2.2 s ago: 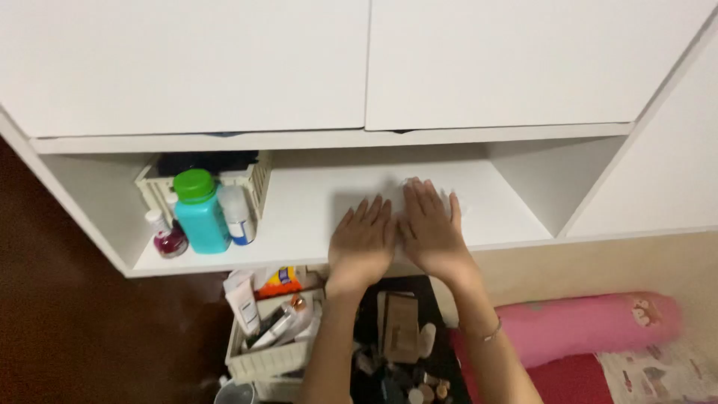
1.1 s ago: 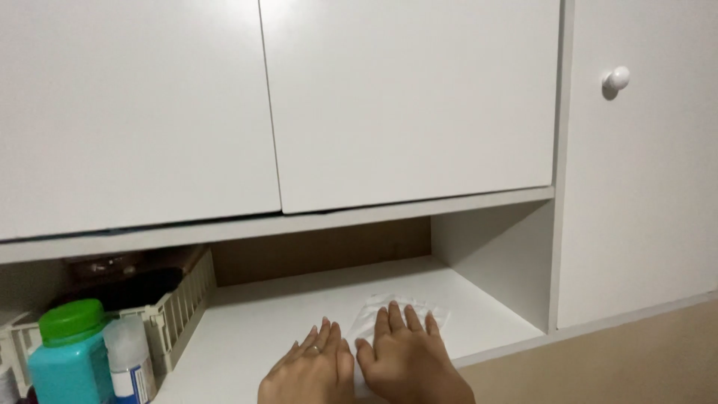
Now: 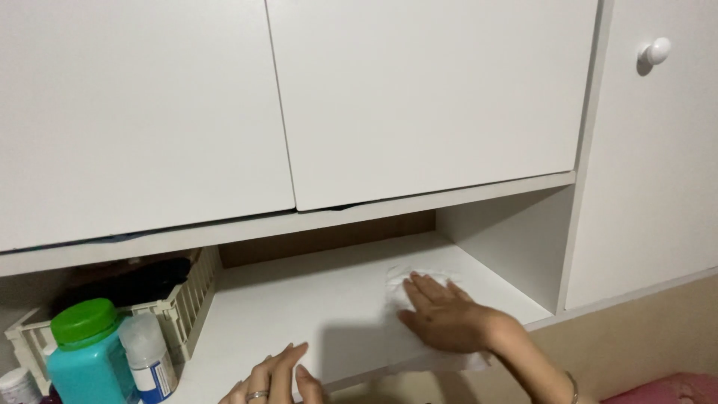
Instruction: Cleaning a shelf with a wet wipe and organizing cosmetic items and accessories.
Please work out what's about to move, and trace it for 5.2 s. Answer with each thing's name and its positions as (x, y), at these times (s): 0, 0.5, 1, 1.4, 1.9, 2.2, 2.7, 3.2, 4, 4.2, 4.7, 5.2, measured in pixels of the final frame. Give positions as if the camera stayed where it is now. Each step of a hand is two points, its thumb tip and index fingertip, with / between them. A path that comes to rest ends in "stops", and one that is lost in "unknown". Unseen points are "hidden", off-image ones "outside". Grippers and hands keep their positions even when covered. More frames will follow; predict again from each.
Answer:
white wet wipe: (426, 294) (386, 262) (278, 284) (237, 315) (248, 312) (280, 316) (375, 347) (369, 348) (257, 342) (232, 341) outside (211, 381)
left hand: (298, 367)/(292, 341) (286, 361)/(294, 346) (284, 367)/(292, 356) (285, 373)/(292, 357) (260, 357)/(247, 330) (291, 322)/(267, 315) (358, 310)/(348, 292) (356, 335)/(342, 300) (322, 319)/(296, 302) (283, 370)/(240, 339) outside/(224, 401) (283, 306)/(255, 288)
right hand: (401, 313)/(404, 282) (371, 261)/(379, 246) (269, 281)/(278, 271) (229, 304)/(231, 285) (249, 371)/(235, 339) (270, 399)/(258, 339) (370, 335)/(357, 282) (365, 348)/(368, 326) (297, 323)/(300, 310) (238, 355)/(238, 337) outside/(225, 383) (275, 326)/(283, 302)

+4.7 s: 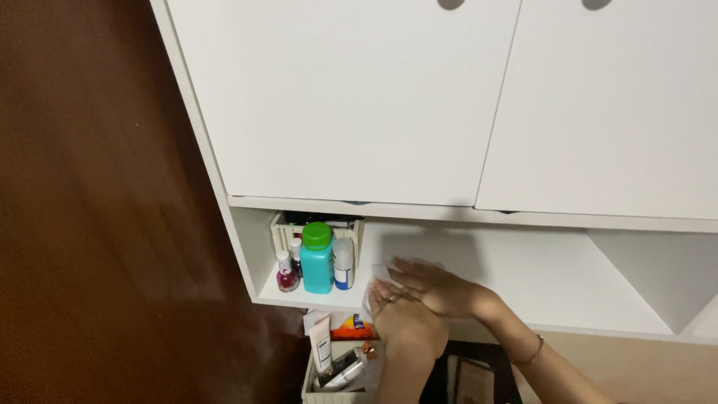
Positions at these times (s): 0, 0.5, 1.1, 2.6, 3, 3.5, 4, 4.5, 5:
white wet wipe: (379, 281) (379, 263) (379, 245) (431, 257) (423, 282) (540, 295) (578, 274) (466, 250) (402, 280)
left hand: (423, 313)/(391, 278) (423, 225)/(401, 205) (417, 267)/(384, 246) (437, 276)/(415, 251) (429, 306)/(406, 273) (530, 319)/(509, 286) (583, 299)/(572, 275) (469, 275)/(452, 249) (412, 309)/(396, 276)
right hand: (403, 291)/(390, 268) (414, 237)/(419, 220) (388, 251)/(385, 230) (439, 271)/(442, 248) (432, 305)/(432, 272) (548, 325)/(551, 293) (584, 292)/(594, 273) (465, 265)/(470, 239) (408, 288)/(410, 258)

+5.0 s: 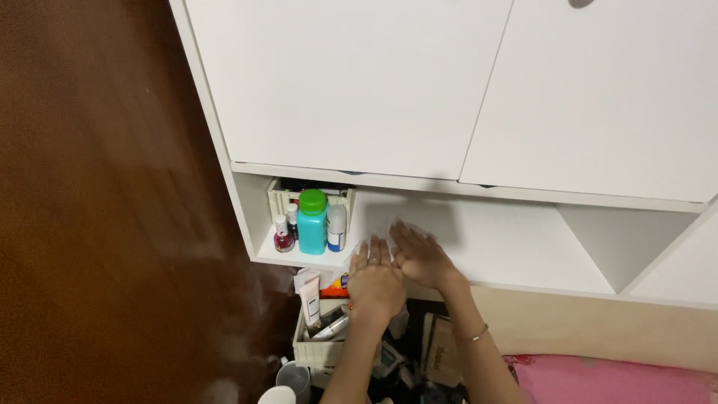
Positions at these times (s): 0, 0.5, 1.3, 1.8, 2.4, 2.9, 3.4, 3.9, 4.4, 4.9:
white wet wipe: (387, 245) (407, 264) (376, 266) (365, 274) (389, 272) outside outside hidden hidden hidden
teal bottle with green cap: (312, 222) (312, 222) (312, 222) (321, 213) (330, 217) (393, 367) outside outside outside outside
small clear bottle with blue and white label: (337, 228) (337, 228) (337, 228) (344, 228) (374, 229) (426, 364) outside outside outside outside
left hand: (394, 269)/(382, 241) (404, 282)/(401, 274) (347, 255)/(330, 234) (336, 227)/(303, 197) (343, 227)/(315, 206) (401, 384)/(378, 345) outside outside outside outside/(379, 392)
right hand: (392, 252)/(395, 226) (418, 276)/(411, 265) (391, 259)/(381, 249) (336, 221)/(342, 199) (370, 223)/(377, 197) (421, 373)/(427, 343) outside outside outside (412, 386)/(420, 372)

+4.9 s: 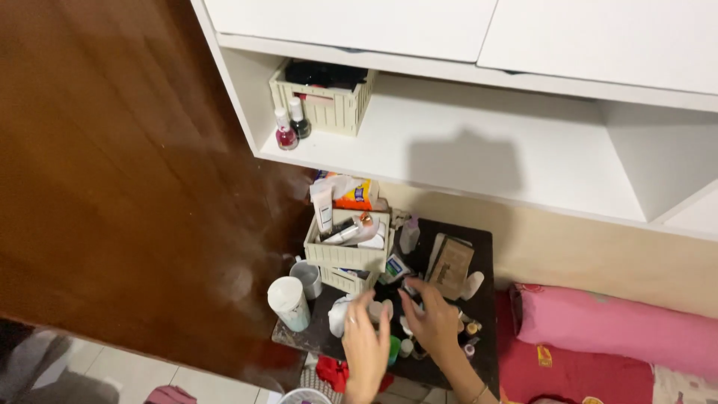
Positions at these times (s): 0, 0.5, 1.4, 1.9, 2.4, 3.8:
white wet wipe: hidden (330, 186) (333, 293) (335, 331) hidden hidden
red nail polish bottle: (285, 131) (285, 131) (276, 174) (314, 320) (320, 342) hidden
black nail polish bottle: (300, 121) (300, 121) (310, 155) (326, 304) (332, 339) hidden
left hand: (386, 310)/(370, 296) (289, 129)/(258, 108) (280, 167)/(265, 161) (315, 317)/(307, 309) (317, 337)/(317, 332) (317, 328)/(315, 311)
right hand: (402, 294)/(411, 282) (316, 132)/(315, 107) (291, 150)/(305, 132) (314, 299)/(318, 294) (331, 339)/(330, 339) (329, 340)/(332, 329)

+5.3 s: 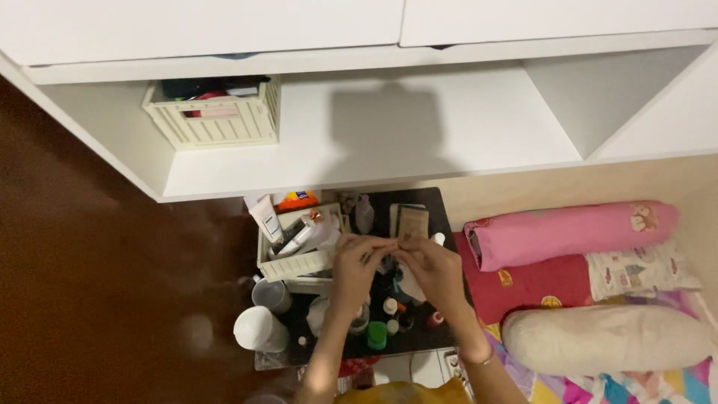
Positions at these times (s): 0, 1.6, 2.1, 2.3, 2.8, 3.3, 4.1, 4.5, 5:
white wet wipe: (411, 283) hidden (421, 273) (412, 270) (393, 203) (456, 108) (349, 112) (227, 161) hidden
cream slatted basket holding sunglasses and a pink pouch: (217, 112) (217, 112) (216, 97) (217, 104) (256, 123) (322, 118) (414, 121) stops
left hand: (386, 248)/(389, 240) (366, 220)/(365, 208) (282, 112)/(240, 84) (276, 111)/(244, 93) (295, 154)/(269, 139) (368, 162)/(345, 145) (333, 158)/(337, 129) (182, 200)/(179, 174) (192, 183)/(167, 171)

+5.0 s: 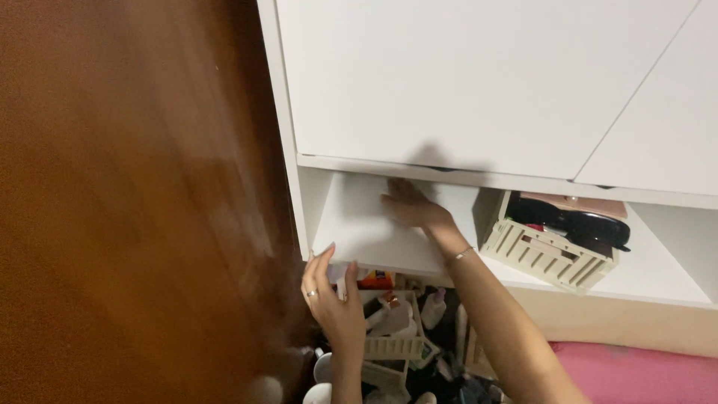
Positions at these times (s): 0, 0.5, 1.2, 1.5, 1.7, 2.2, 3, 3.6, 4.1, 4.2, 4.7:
white wet wipe: hidden hidden (395, 247) (353, 229) (338, 246) (453, 238) (374, 248) (416, 205) (376, 191) (369, 188) (348, 231)
left hand: (350, 264)/(332, 249) (362, 262)/(342, 242) (335, 286)/(312, 243) (340, 287)/(318, 242) (340, 290)/(319, 244) (339, 295)/(316, 243) (345, 294)/(325, 241) (382, 269)/(367, 246) (383, 273)/(373, 248) (383, 273)/(373, 249) (383, 279)/(349, 252)
right hand: (383, 197)/(391, 184) (346, 197)/(347, 185) (395, 274)/(380, 249) (358, 247)/(348, 221) (350, 271)/(337, 245) (442, 271)/(452, 242) (386, 275)/(371, 256) (381, 221)/(393, 198) (362, 193)/(371, 179) (358, 195)/(366, 180) (359, 255)/(347, 230)

